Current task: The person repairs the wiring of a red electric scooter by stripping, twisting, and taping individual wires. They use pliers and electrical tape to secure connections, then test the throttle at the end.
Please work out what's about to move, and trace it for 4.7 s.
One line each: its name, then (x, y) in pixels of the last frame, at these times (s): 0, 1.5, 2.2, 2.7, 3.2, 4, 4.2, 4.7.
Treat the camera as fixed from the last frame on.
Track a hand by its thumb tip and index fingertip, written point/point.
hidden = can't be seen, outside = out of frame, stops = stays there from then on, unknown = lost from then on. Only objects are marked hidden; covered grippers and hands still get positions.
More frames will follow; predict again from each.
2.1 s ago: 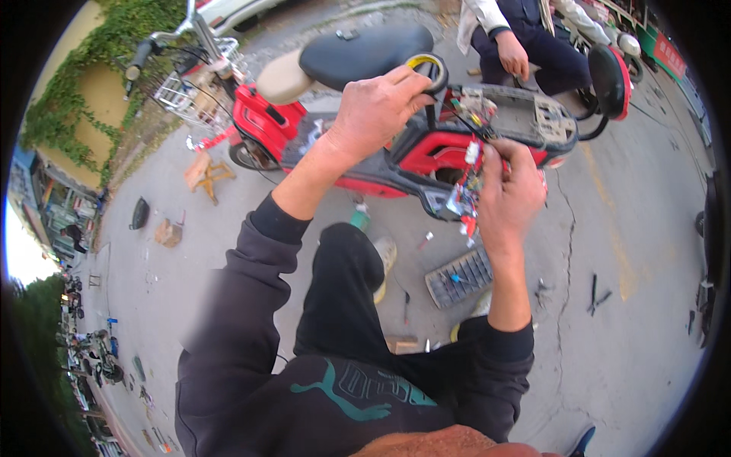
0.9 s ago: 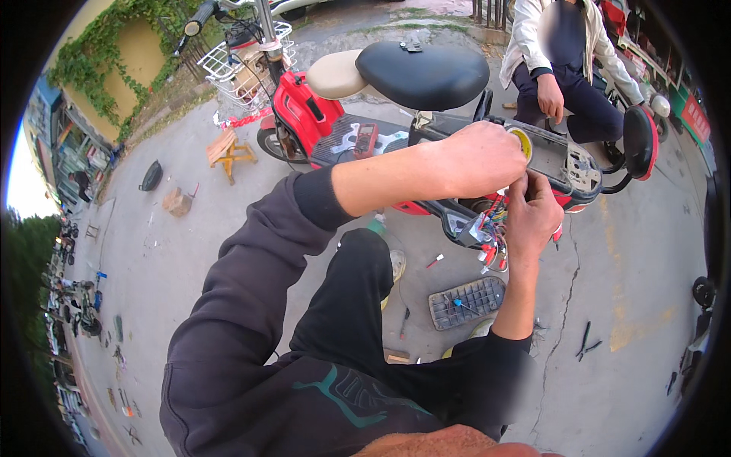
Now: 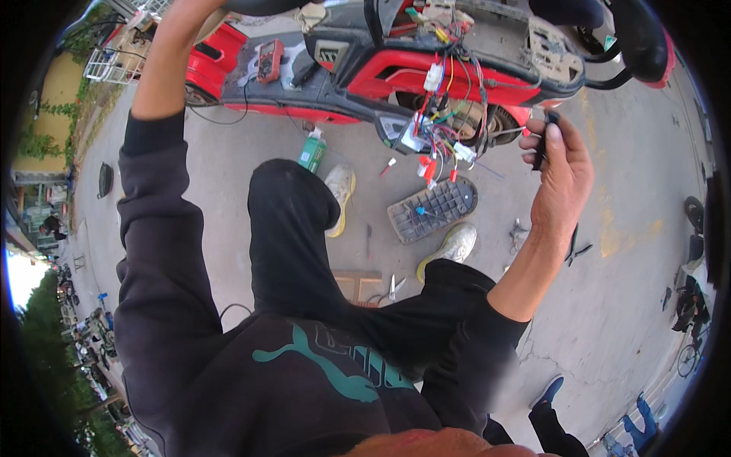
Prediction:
strip of black electrical tape: (545, 137) (463, 109) (463, 88) (447, 112) (430, 122) (428, 115) (429, 112) (436, 122)
bundle of colored wires with connectors: (445, 128) (444, 135) (441, 121) (427, 131) (420, 136) (418, 137) (425, 131) (426, 137)
left hand: outside (448, 168)/(454, 118) (425, 116)/(428, 84) (419, 113)/(436, 90) (418, 114)/(426, 108) (420, 112)/(426, 112) (423, 110)/(429, 107) (426, 116)/(435, 105)
right hand: (554, 125)/(545, 110) (472, 113)/(472, 110) (468, 92)/(456, 88) (451, 110)/(450, 111) (428, 111)/(427, 114) (430, 116)/(429, 118) (432, 117)/(432, 117) (440, 132)/(442, 130)

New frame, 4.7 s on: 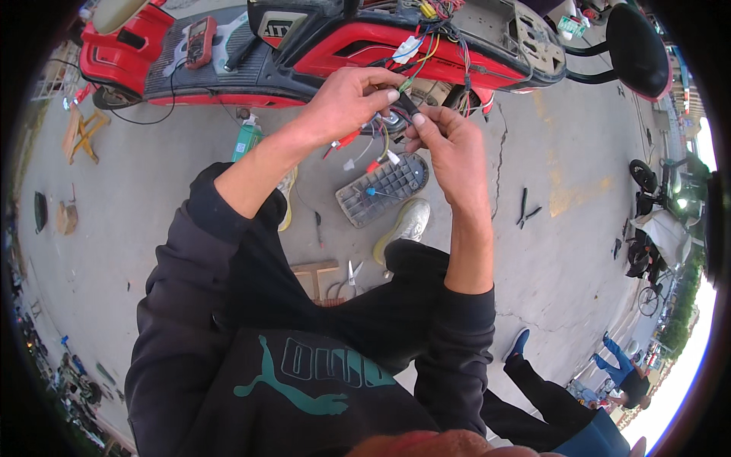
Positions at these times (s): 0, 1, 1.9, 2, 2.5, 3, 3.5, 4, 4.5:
strip of black electrical tape: (407, 104) (402, 99) (403, 92) (405, 98) (397, 87) (408, 90) (414, 94) (412, 89) (410, 83)
left hand: (395, 97)/(403, 84) (392, 103)/(411, 51) (398, 98)/(395, 79) (394, 97)/(396, 78) (390, 85)/(396, 82) (396, 87)/(394, 81) (401, 94)/(408, 78) (402, 93)/(419, 49) (400, 88)/(404, 79)
right hand: (416, 116)/(413, 112) (409, 125)/(401, 87) (415, 104)/(414, 84) (429, 96)/(428, 71) (402, 88)/(402, 83) (414, 93)/(413, 96) (424, 94)/(416, 99) (414, 95)/(411, 81) (427, 83)/(419, 70)

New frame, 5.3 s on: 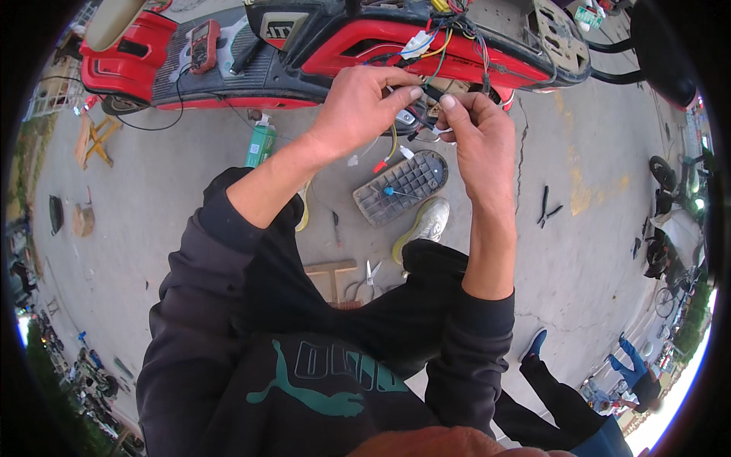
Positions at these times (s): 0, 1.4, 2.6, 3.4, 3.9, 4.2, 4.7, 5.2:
bundle of colored wires with connectors: (413, 117) (417, 122) (414, 110) (413, 109) (421, 110) stops
left hand: (415, 93)/(417, 81) (414, 73)/(418, 83) (411, 70)/(399, 77) (412, 74)/(413, 78) (410, 78)/(400, 77) (439, 66)/(435, 51) (451, 82)/(451, 63) (450, 78)/(455, 51)
right hand: (445, 96)/(440, 104) (496, 108)/(467, 101) (459, 64)/(450, 71) (475, 55)/(454, 54) (474, 59)/(457, 57) (458, 68)/(451, 64) (466, 65)/(452, 70) (468, 62)/(457, 71)

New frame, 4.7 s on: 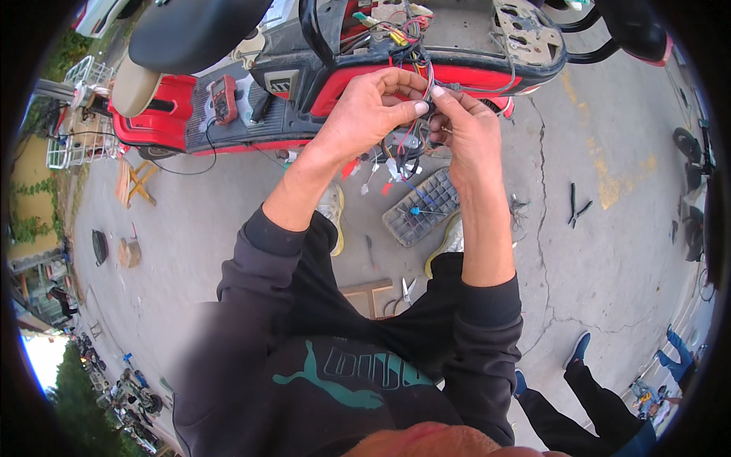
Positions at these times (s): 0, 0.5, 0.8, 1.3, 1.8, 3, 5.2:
bundle of colored wires with connectors: (411, 135) (409, 137) (408, 138) (403, 144) (408, 149) (414, 149) (407, 146)
metal scissors: (404, 297) (404, 297) (404, 297) (404, 297) (404, 297) (404, 297) (425, 271)
left hand: (426, 107)/(426, 88) (423, 105)/(424, 77) (421, 102)/(422, 79) (426, 114)/(431, 90) (420, 125)/(436, 90) (410, 121)/(429, 116) (420, 91)/(428, 81)
right hand: (436, 87)/(429, 94) (438, 84)/(432, 94) (442, 82)/(430, 92) (423, 138)/(430, 113) (429, 135)/(443, 107) (442, 132)/(449, 105) (427, 263)/(433, 258)

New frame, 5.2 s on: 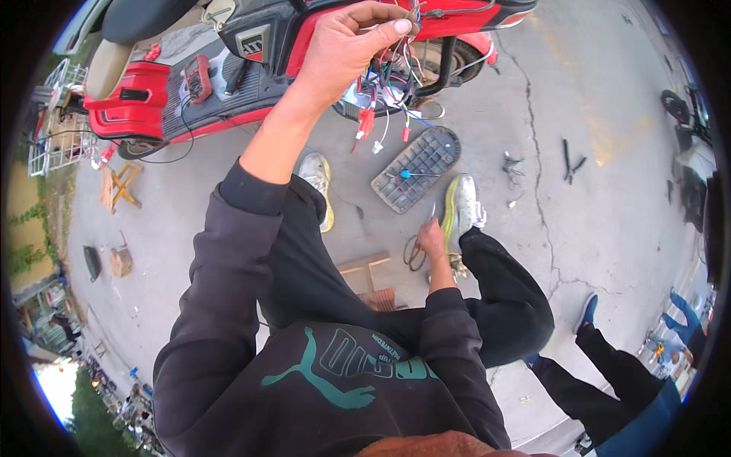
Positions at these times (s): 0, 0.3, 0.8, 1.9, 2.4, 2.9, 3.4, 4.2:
bundle of colored wires with connectors: (388, 82) (399, 84) (393, 88) (399, 86) (403, 85) (401, 87) (397, 88) (387, 89)
metal scissors: (423, 240) (423, 247) (366, 346) (446, 44) (456, 46) (456, 48) (446, 45) (488, 106)
left hand: (397, 24)/(403, 16) (413, 31)/(418, 21) (422, 28)/(422, 24) (417, 27)/(423, 26) (422, 35)/(431, 33) (424, 34)/(429, 29) (422, 28)/(427, 26) (417, 26)/(421, 20)
right hand: (424, 231)/(430, 226) (422, 221)/(414, 225) (357, 349)/(324, 333) (440, 85)/(462, 48) (448, 85)/(466, 49) (454, 89)/(466, 55) (445, 85)/(458, 52) (468, 95)/(474, 89)

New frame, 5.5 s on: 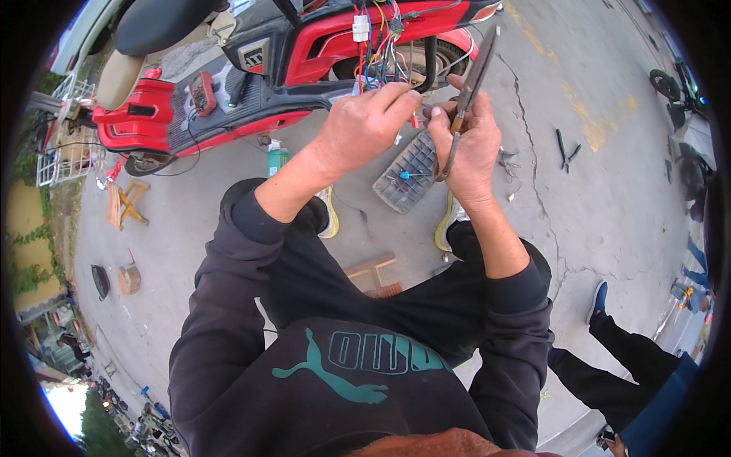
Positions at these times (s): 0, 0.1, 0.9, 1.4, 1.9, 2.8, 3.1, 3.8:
bundle of colored wires with connectors: (388, 78) (388, 75) (380, 101) (387, 102) (388, 104) (393, 90) (387, 77) (401, 86)
metal scissors: (464, 105) (468, 105) (416, 101) (417, 103) (419, 102) (414, 242) (379, 255) (379, 255)
left hand: (400, 105)/(412, 96) (393, 97)/(400, 87) (386, 85)/(389, 81) (393, 88)/(395, 80) (391, 82)/(394, 78) (383, 80)/(381, 76) (389, 82)/(385, 75) (385, 73)/(386, 66)
right hand: (437, 108)/(452, 84) (435, 105)/(448, 84) (409, 120)/(428, 86) (411, 123)/(430, 98) (412, 121)/(430, 100) (415, 219)/(422, 218) (404, 55)/(395, 22) (407, 69)/(403, 66)

